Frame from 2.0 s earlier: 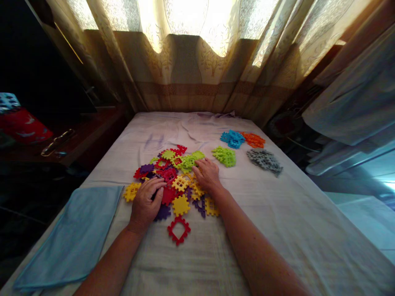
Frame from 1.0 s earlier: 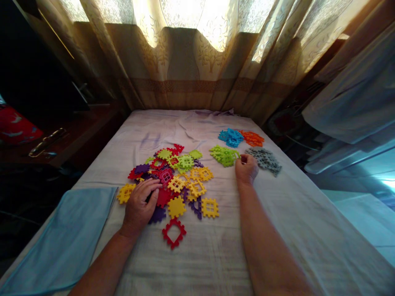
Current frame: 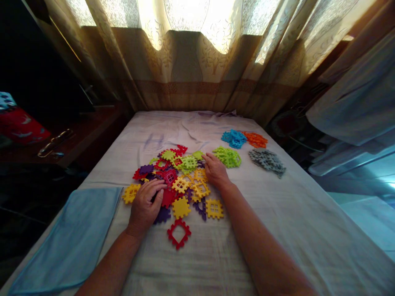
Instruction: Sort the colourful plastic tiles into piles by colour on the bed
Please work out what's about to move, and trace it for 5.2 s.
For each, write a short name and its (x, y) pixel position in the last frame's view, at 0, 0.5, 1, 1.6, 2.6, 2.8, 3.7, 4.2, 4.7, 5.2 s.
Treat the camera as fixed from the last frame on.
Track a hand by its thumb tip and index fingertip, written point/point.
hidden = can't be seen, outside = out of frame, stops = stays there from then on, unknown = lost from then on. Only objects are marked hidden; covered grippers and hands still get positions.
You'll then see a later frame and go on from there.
solid lime green tile: (198, 155) (198, 155) (213, 154) hidden hidden hidden hidden hidden hidden hidden
lime green window tile: (189, 163) (189, 163) (189, 163) (189, 163) (218, 150) (221, 152) hidden hidden hidden hidden
solid lime green tile: hidden hidden hidden hidden (187, 160) (187, 160) (187, 161) (188, 161) (188, 161) (220, 147)
right hand: (205, 164)/(199, 157) (203, 158)/(200, 159) (219, 152)/(218, 152) (211, 153)/(208, 152) (218, 154)/(221, 148) (223, 154)/(224, 150) (193, 164)/(191, 160) (196, 166)/(192, 162) (196, 165)/(191, 165) (229, 145)/(227, 144)

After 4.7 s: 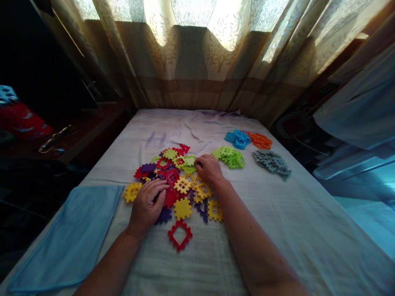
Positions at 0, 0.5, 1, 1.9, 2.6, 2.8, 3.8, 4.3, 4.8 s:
solid lime green tile: (191, 161) (225, 147) (239, 153) hidden hidden hidden hidden hidden hidden
lime green plastic tile: (189, 169) (189, 169) (189, 169) (188, 170) (189, 162) (217, 155) (221, 156) hidden hidden
right hand: (198, 165)/(194, 165) (233, 146)/(231, 144) (249, 154)/(246, 153) (194, 166)/(194, 166) (197, 161)/(197, 165) (220, 156)/(220, 158) (224, 161)/(222, 165) (195, 162)/(193, 155) (189, 166)/(186, 166)

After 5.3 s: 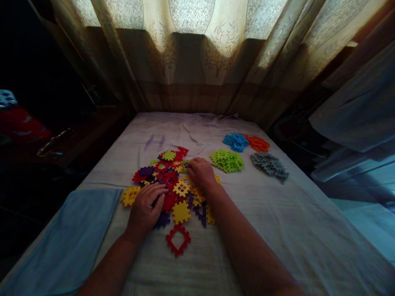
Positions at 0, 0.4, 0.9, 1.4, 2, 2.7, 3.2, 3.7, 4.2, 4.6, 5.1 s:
lime green frame tile: (186, 164) (236, 148) hidden hidden hidden hidden hidden hidden hidden hidden hidden
solid lime green tile: (169, 155) (169, 155) (169, 155) (169, 155) (198, 153) hidden hidden hidden hidden hidden hidden
lime green plastic tile: (154, 163) (154, 163) (154, 163) (154, 163) (154, 163) (152, 163) (159, 158) (166, 152) (212, 187) (235, 166) hidden
left hand: (163, 195)/(168, 191) (163, 195)/(167, 191) (162, 195)/(167, 191) (162, 195)/(168, 192) (162, 194)/(168, 191) (146, 168)/(148, 165) (154, 166)/(150, 164) (162, 156)/(162, 153) (210, 193)/(208, 187) (160, 195)/(163, 189) (142, 192)/(144, 186)
right hand: (187, 168)/(186, 169) (233, 152)/(233, 149) (238, 152)/(238, 148) (176, 162)/(175, 153) (195, 158)/(198, 148) (225, 189)/(221, 185) (227, 189)/(221, 187) (230, 188)/(223, 180) (221, 193)/(217, 190) (242, 174)/(240, 166) (222, 173)/(238, 155)

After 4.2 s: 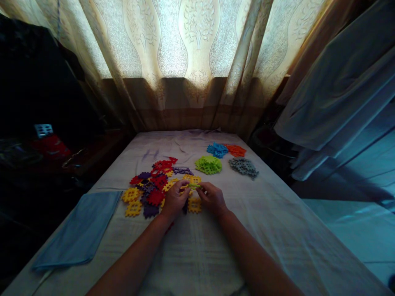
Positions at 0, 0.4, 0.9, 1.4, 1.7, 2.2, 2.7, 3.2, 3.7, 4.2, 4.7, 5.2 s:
lime green plastic tile: (193, 186) (215, 169) hidden hidden hidden hidden hidden hidden hidden hidden hidden hidden
pile of lime green tiles: (209, 165) (209, 165) (207, 165) (194, 157) (190, 149) stops
yellow window tile: (194, 206) (194, 206) (194, 206) (194, 206) (194, 206) (194, 206) (194, 206) (190, 202) (195, 201) (213, 179) stops
solid yellow tile: (167, 205) (167, 205) (167, 205) (167, 205) (167, 205) (167, 205) (167, 205) (166, 192) stops
red square frame tile: (164, 225) (164, 225) (164, 225) (164, 225) (164, 225) (164, 225) (165, 225) (165, 208) stops
left hand: (188, 188)/(188, 184) (151, 191)/(154, 188) (137, 191)/(140, 187) (140, 191)/(142, 188) (140, 192)/(142, 188) (140, 191)/(144, 188) (164, 213)/(164, 194) (169, 203)/(168, 193) (154, 201)/(157, 194) (145, 200)/(148, 193) stops
right hand: (198, 188)/(196, 187) (219, 174)/(218, 169) (205, 176)/(217, 160) (191, 163)/(200, 150) (187, 153)/(197, 144) (190, 152)/(195, 146) (196, 188)/(197, 180) (185, 205)/(187, 188) (193, 206)/(195, 200) (212, 181)/(214, 180) (199, 186)/(199, 176) (200, 184)/(199, 181)

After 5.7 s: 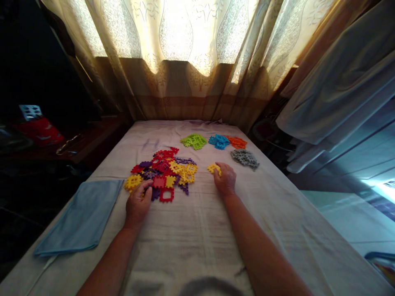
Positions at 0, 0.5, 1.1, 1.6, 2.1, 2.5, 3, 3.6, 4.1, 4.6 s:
yellow frame tile: (188, 177) (188, 176) (214, 167) (214, 169) (215, 169) (215, 169) (215, 169) hidden hidden hidden
yellow plastic tile: (183, 181) (183, 181) (183, 181) (183, 181) (182, 180) (182, 181) (186, 178) (222, 169) (217, 170) hidden
left hand: (150, 189)/(152, 182) (150, 188)/(153, 183) (150, 189)/(153, 183) (149, 189)/(153, 183) (150, 189)/(153, 184) (150, 189)/(153, 184) (150, 189)/(154, 185) (151, 189)/(155, 185) (152, 189)/(156, 186) (156, 191)/(160, 187)
right hand: (216, 169)/(215, 164) (191, 183)/(189, 180) (216, 171)/(216, 170) (216, 172)/(216, 169) (184, 188)/(183, 179) (182, 187)/(182, 186) (191, 178)/(190, 181) (230, 167)/(228, 168) (224, 168)/(222, 166) (169, 191)/(172, 182)

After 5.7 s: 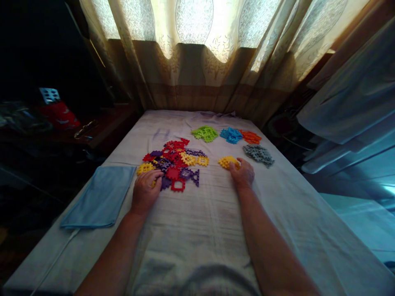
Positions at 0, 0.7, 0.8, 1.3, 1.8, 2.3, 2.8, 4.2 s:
yellow window tile: hidden (147, 182) (148, 177) (190, 175) (219, 163) (230, 163) (229, 163) hidden
yellow window tile: (146, 169) (146, 169) (146, 169) (146, 169) (146, 169) (147, 168) (150, 166) (238, 163)
left hand: (158, 178)/(162, 175) (151, 185)/(142, 177) (153, 182)/(143, 174) (191, 183)/(187, 169) (177, 173)/(173, 164) (149, 173)/(145, 165) (143, 163)/(143, 162) (153, 171)/(141, 167)
right hand: (231, 163)/(236, 159) (234, 163)/(236, 157) (232, 162)/(232, 157) (196, 172)/(194, 172) (222, 161)/(220, 161) (239, 162)/(237, 161) (240, 160)/(236, 159) (246, 165)/(243, 162)

